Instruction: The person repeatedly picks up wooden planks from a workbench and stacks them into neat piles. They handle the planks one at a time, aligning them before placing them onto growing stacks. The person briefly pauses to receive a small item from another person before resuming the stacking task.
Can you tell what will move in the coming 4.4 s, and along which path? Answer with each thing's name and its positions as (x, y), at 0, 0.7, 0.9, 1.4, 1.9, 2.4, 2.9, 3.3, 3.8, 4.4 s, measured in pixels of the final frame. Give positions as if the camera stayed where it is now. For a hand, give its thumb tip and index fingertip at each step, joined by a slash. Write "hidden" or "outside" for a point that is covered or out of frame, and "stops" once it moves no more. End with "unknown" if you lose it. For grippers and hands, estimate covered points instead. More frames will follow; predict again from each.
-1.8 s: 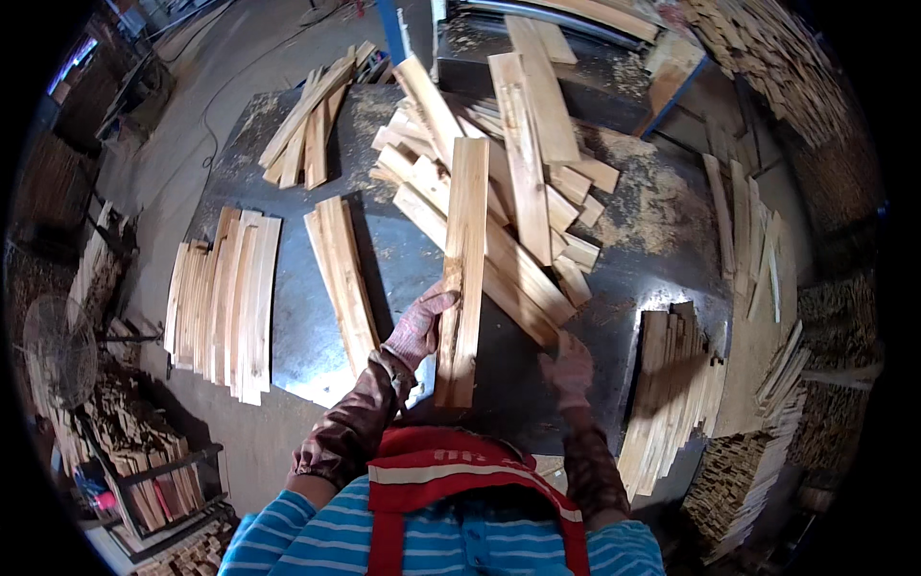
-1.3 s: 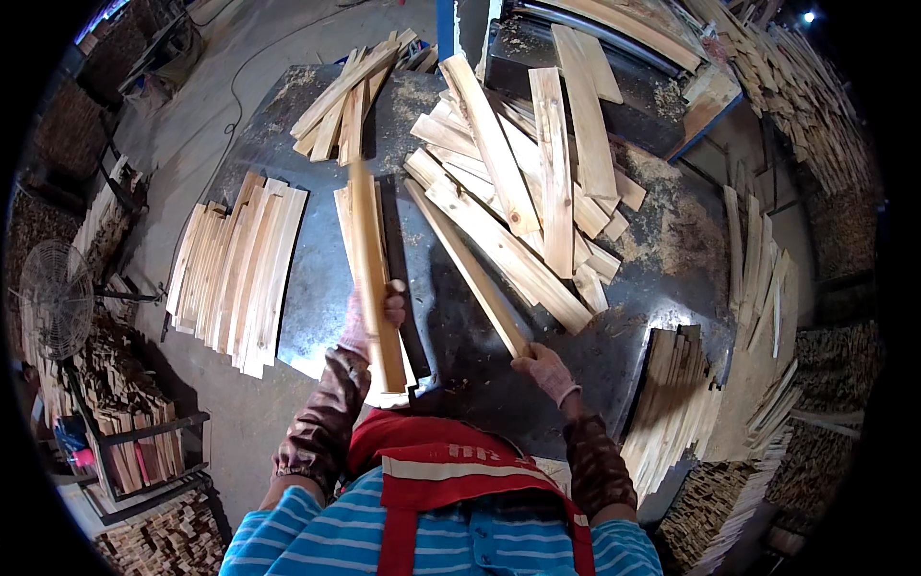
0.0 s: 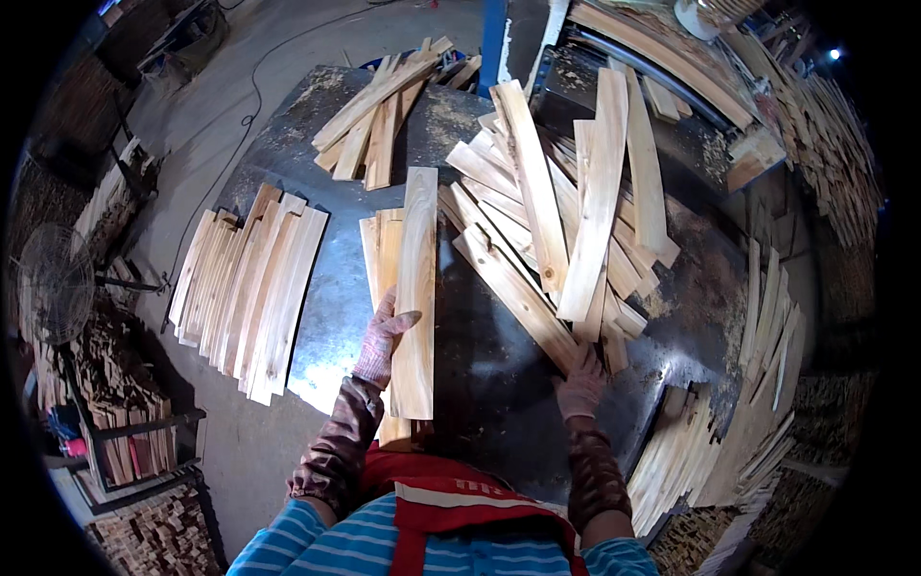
pale wooden plank: (416, 292) (387, 319) (394, 322) (388, 304) (388, 304) (388, 304) (388, 304) hidden hidden hidden
pale wooden plank: (521, 300) (501, 324) (501, 325) (481, 297) (382, 185) (374, 122) stops
pale wooden plank: (534, 184) (534, 184) (534, 184) (534, 184) (534, 184) (535, 178) (487, 186) (398, 259) (372, 321) (391, 311)
pale wooden plank: (599, 194) (599, 194) (599, 194) (599, 194) (621, 166) (620, 184) (541, 205) (526, 227) (466, 142) (426, 129)
pale wooden plank: hidden hidden hidden hidden (519, 256) (519, 256) (519, 256) (519, 256) (519, 256) (502, 312)
left hand: (419, 320)/(412, 284) (382, 352)/(382, 342) (393, 364)/(371, 342) (477, 333)/(483, 318) (325, 183)/(335, 182) (548, 246)/(545, 247) (482, 237)/(483, 237) (386, 305)/(389, 309) (376, 351)/(349, 327) (401, 339)/(379, 317)
right hand: (553, 375)/(585, 343) (548, 386)/(485, 385) (545, 388)/(478, 385) (520, 405)/(473, 397) (556, 286)/(578, 273) (598, 296)/(628, 284) (515, 312)/(547, 289) (512, 318)/(511, 316) (444, 231)/(447, 209) (513, 351)/(499, 349)

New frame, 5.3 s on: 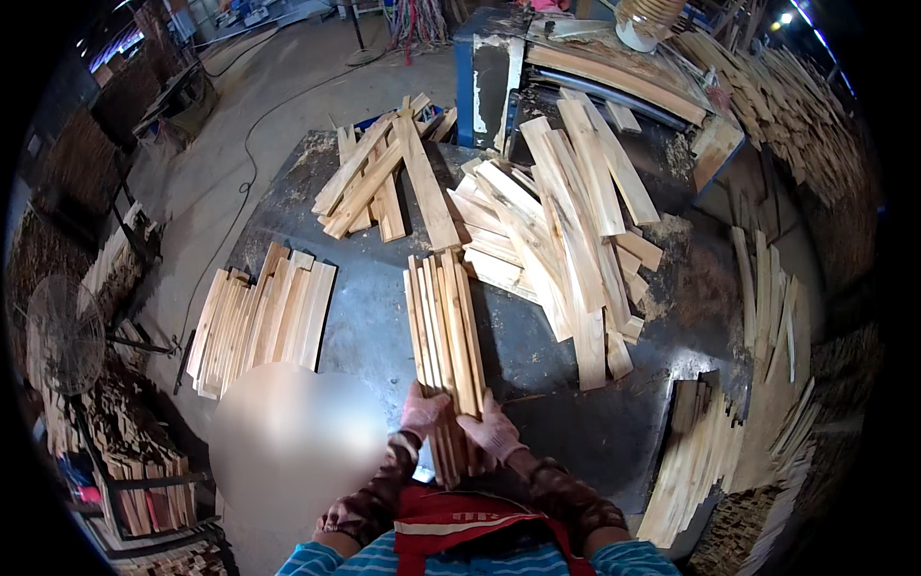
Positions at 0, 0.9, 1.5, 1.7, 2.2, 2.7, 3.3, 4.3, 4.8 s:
pale wooden plank: (426, 184) (425, 174) (381, 166) (389, 176) stops
bundle of wooden planks: (446, 353) (463, 367) stops
pale wooden plank: hidden hidden (541, 222) (554, 245) (484, 289) (464, 295) (420, 317) hidden hidden
pale wooden plank: hidden (574, 225) (556, 223) (570, 256) (498, 297) (482, 296) (531, 367) (630, 370) (673, 449)
pale wooden plank: hidden hidden hidden hidden (572, 261) (529, 326) (507, 400) stops
left hand: (449, 394)/(434, 387) (445, 249)/(420, 242) (332, 226)/(325, 217) (459, 297)/(460, 278) (482, 319)/(498, 317) (472, 324)/(479, 315) (419, 351)/(424, 343) (547, 414)/(552, 398) (510, 411)/(508, 412)
right hand: (460, 419)/(489, 395) (602, 301)/(624, 283) (562, 308)/(584, 269) (553, 328)/(581, 290) (584, 283)/(621, 258) (525, 415)/(558, 391) (545, 390)/(508, 387) (595, 447)/(599, 438) (647, 441)/(669, 431)

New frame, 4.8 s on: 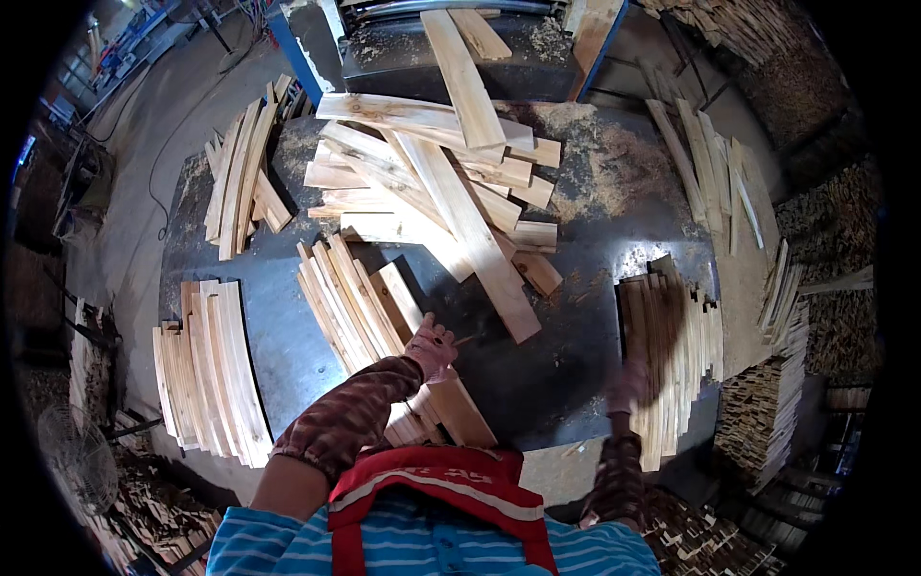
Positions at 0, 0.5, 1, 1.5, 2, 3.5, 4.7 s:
pale wooden plank: (472, 238) (461, 233) (416, 268) (313, 278) (298, 329) (215, 324) (218, 285)
pale wooden plank: (463, 79) (463, 79) (463, 79) (433, 110) (429, 326) (412, 339) hidden
pale wooden plank: (479, 33) (479, 33) (479, 33) (479, 33) (479, 33) (479, 33) (436, 169)
left hand: (442, 363)/(442, 364) (457, 353)/(449, 341) (419, 338)/(428, 318) (308, 333)/(355, 326) (321, 357)/(339, 351) (264, 390)/(277, 400) (301, 360)/(328, 371)
right hand: (606, 354)/(629, 337) (485, 355)/(520, 302) (456, 299)/(477, 269) (458, 219)/(489, 184) (480, 387)/(479, 380) (486, 305)/(499, 286) (468, 295)/(496, 268)

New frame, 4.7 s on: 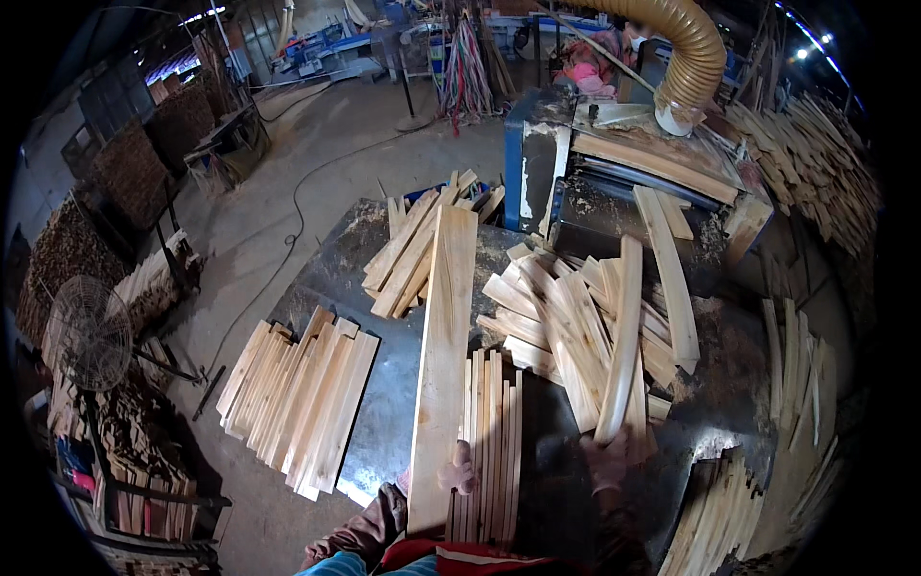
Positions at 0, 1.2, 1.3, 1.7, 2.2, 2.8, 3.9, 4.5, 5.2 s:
pale wooden plank: (443, 360) (470, 353) (448, 315) (460, 257) stops
pale wooden plank: (623, 338) (593, 412) (584, 417) (584, 417) (584, 417) (584, 417) (559, 421) (545, 401) (520, 473)
pale wooden plank: (671, 274) (671, 274) (671, 274) (646, 297) (639, 359) (526, 405) (339, 444) stops
pale wooden plank: hidden (682, 268) (682, 268) (682, 268) (682, 268) (682, 268) (682, 268) (644, 332) (522, 412)
left hand: (445, 442)/(462, 461) (448, 402)/(442, 405) (419, 357)/(413, 354) (398, 366)/(390, 353) (439, 442)/(441, 439) (523, 425)/(519, 409) (481, 451)/(484, 437) (527, 423)/(543, 426) (504, 426)/(519, 424)
right hand: (587, 441)/(616, 426) (578, 457)/(602, 441) (605, 446)/(631, 432) (631, 396)/(661, 376) (624, 426)/(610, 424) (534, 472)/(510, 474) (534, 476)/(528, 477) (623, 424)/(650, 406) (516, 519)/(520, 515)

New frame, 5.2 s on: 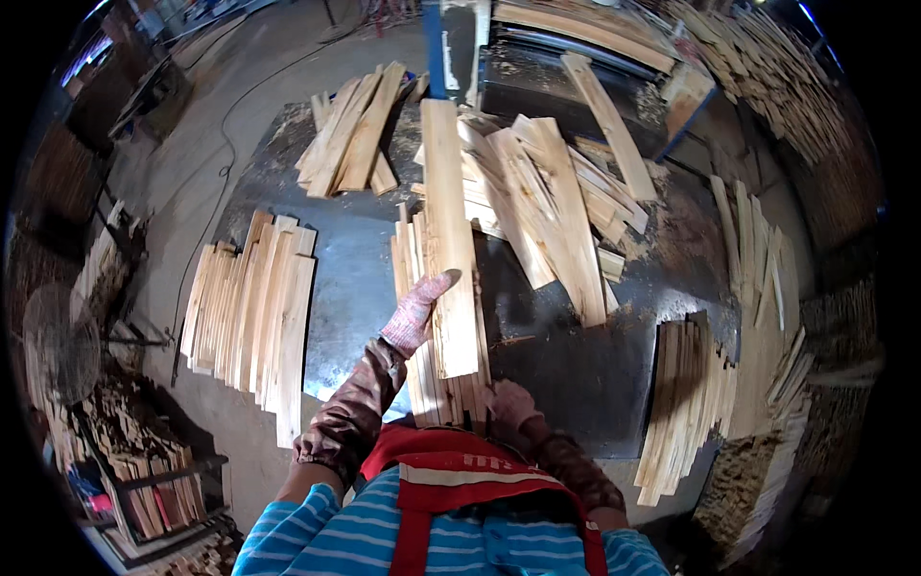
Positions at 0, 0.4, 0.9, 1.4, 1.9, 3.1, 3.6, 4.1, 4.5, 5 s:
pale wooden plank: (449, 238) (581, 272) (659, 398) (658, 406) (658, 406) (658, 406) (658, 406) (658, 406) (658, 406) hidden
knotty wooden plank: (612, 127) (612, 127) (612, 127) (594, 166) (494, 268) (495, 321) stops
tan wooden plank: (573, 219) (573, 219) (573, 219) (573, 219) (562, 218) (523, 252) (477, 261) (432, 214) (383, 148) (383, 148)
yellowish wooden plank: hidden (611, 73) (611, 73) (611, 73) (611, 73) (611, 73) (562, 94) (557, 146) (564, 179) (594, 257)
left hand: (444, 278)/(461, 278) (539, 384)/(539, 357) (513, 383)/(517, 362) (500, 352)/(499, 331) (473, 295)/(475, 291) (485, 294)/(491, 290) (457, 322)/(475, 322) (412, 272)/(419, 266) (469, 243)/(455, 207) (550, 392)/(550, 361)
right hand: (485, 391)/(489, 388) (536, 335)/(553, 318) (661, 406)/(677, 402) (600, 250)/(608, 246) (564, 308)/(571, 300) (520, 331)/(509, 330) (558, 194)/(591, 173) (549, 264)/(585, 243) (528, 312)/(562, 285) (546, 332)/(578, 305)

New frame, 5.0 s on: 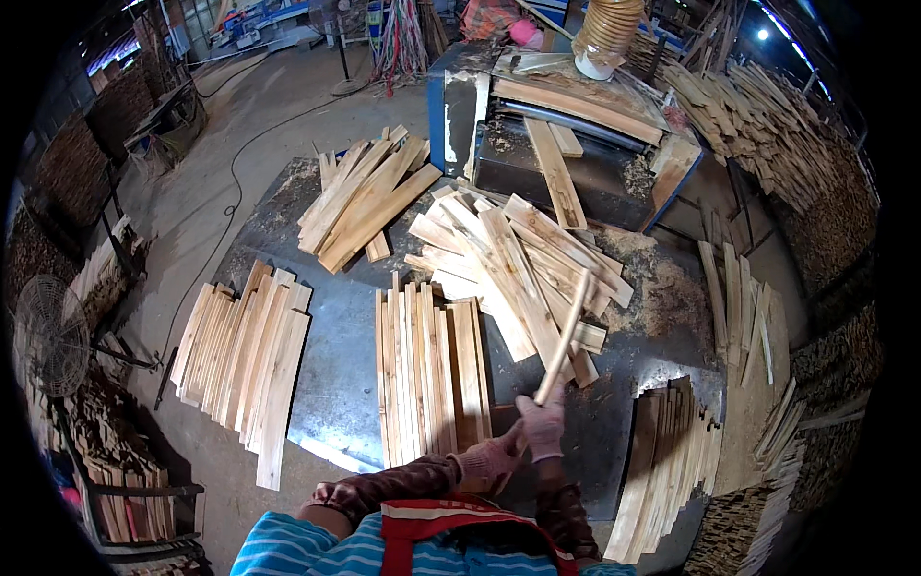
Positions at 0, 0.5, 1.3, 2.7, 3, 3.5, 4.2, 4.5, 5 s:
yellowish wooden plank: (564, 338) (639, 443) hidden hidden hidden hidden hidden hidden hidden
pale wooden plank: (555, 173) (555, 173) (530, 190) (340, 205) stops
knotty wooden plank: (527, 288) (527, 288) (527, 288) (487, 302) (417, 305) (353, 354) (332, 356) (328, 349) (376, 382)
pale wooden plank: hidden hidden hidden (519, 275) (500, 274) (478, 309) (401, 264) (389, 256) (412, 221)
left hand: (525, 458)/(527, 428) (482, 445)/(487, 429) (486, 438)/(484, 434) (490, 351)/(495, 339) (413, 353)/(423, 344) (359, 398)/(360, 389) (333, 378)/(358, 363) (312, 363)/(344, 352) (384, 423)/(377, 410)
right hand: (525, 401)/(557, 377) (636, 473)/(650, 467) (520, 279)/(539, 268) (489, 370)/(506, 345) (534, 329)/(556, 303) (495, 387)/(494, 382) (422, 281)/(424, 296) (402, 275)/(406, 292) (417, 230)/(415, 249)

